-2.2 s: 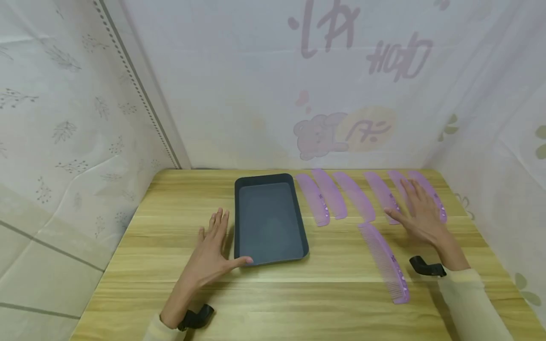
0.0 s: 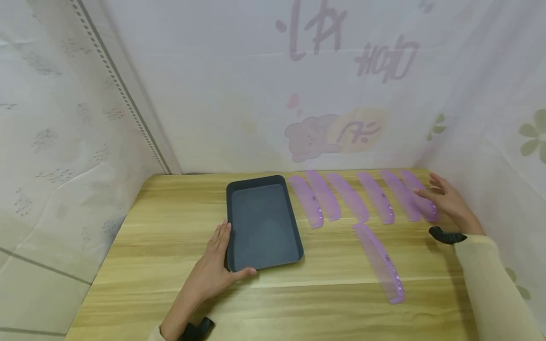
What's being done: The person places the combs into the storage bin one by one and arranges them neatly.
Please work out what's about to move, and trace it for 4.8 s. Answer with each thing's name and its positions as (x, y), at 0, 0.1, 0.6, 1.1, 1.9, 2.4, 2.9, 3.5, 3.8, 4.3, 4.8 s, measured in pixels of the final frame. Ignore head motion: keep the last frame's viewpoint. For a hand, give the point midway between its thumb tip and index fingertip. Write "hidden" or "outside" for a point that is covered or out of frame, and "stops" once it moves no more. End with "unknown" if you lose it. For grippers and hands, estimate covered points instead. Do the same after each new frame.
translucent purple comb: (421, 195) (421, 195) (421, 195) (420, 194) (423, 194) (421, 194) (412, 194) (399, 195) (395, 195) (390, 195) (383, 195)
right hand: (421, 182) (420, 183) (419, 190) (419, 193) (425, 189) (425, 189) (413, 191) (404, 193) (401, 193) (395, 193) (388, 193)

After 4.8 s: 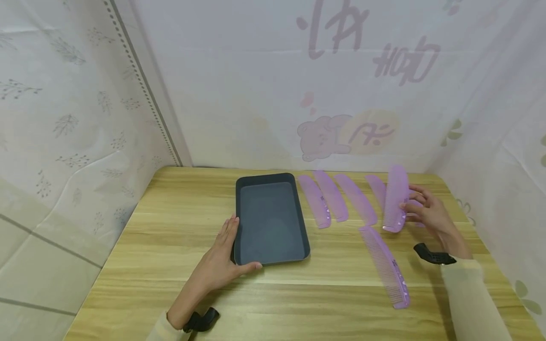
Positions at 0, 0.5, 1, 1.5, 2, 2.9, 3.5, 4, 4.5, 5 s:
translucent purple comb: (396, 198) (387, 197) (378, 197) (367, 199) (357, 201) (339, 203) (329, 202) (318, 202) (306, 203) (300, 201)
right hand: (399, 196) (390, 195) (381, 195) (369, 196) (358, 197) (341, 198) (329, 196) (318, 196) (306, 197) (298, 195)

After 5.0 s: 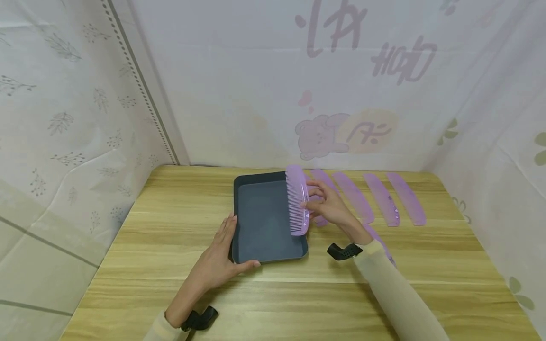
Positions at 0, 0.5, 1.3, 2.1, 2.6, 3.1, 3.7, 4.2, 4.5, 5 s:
translucent purple comb: (298, 200) (286, 202) (271, 207) (256, 209) (247, 212) (247, 216) stops
right hand: (296, 194) (285, 195) (269, 199) (253, 201) (248, 204) (250, 204) (258, 205) (270, 202) (275, 204) (289, 207)

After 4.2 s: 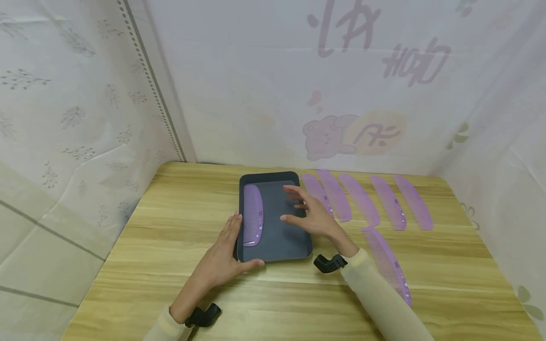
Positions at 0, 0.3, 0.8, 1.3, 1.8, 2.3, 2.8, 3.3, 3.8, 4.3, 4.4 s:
right hand: (277, 202) (282, 204) (295, 207) (316, 207) (341, 211) (359, 218) (370, 229) (379, 240) (380, 254) stops

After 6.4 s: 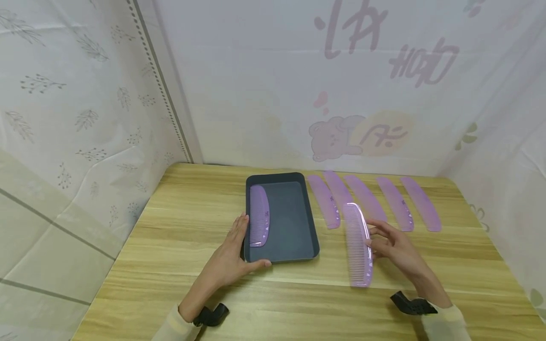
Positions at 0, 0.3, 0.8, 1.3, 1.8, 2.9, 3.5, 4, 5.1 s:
translucent purple comb: (358, 244) (352, 242) (341, 235) (331, 227) (322, 221) (305, 209) (298, 206) (291, 205) (280, 213)
right hand: (361, 232) (355, 229) (344, 222) (332, 214) (322, 208) (305, 195) (296, 191) (289, 191) (284, 195)

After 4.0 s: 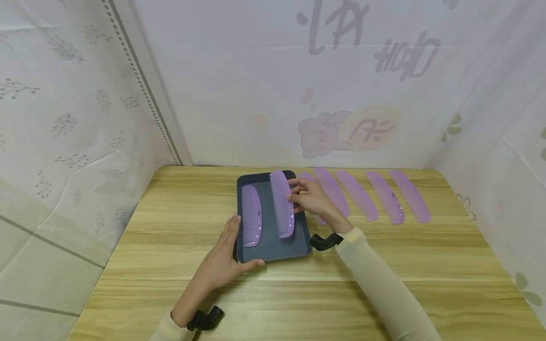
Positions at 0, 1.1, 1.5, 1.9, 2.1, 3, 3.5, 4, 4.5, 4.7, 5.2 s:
translucent purple comb: (282, 204) (271, 212) stops
right hand: (280, 189) (275, 194) (276, 193) (282, 194) (288, 194) (318, 190) (338, 187) (355, 185) (368, 184) (375, 185) (385, 184)

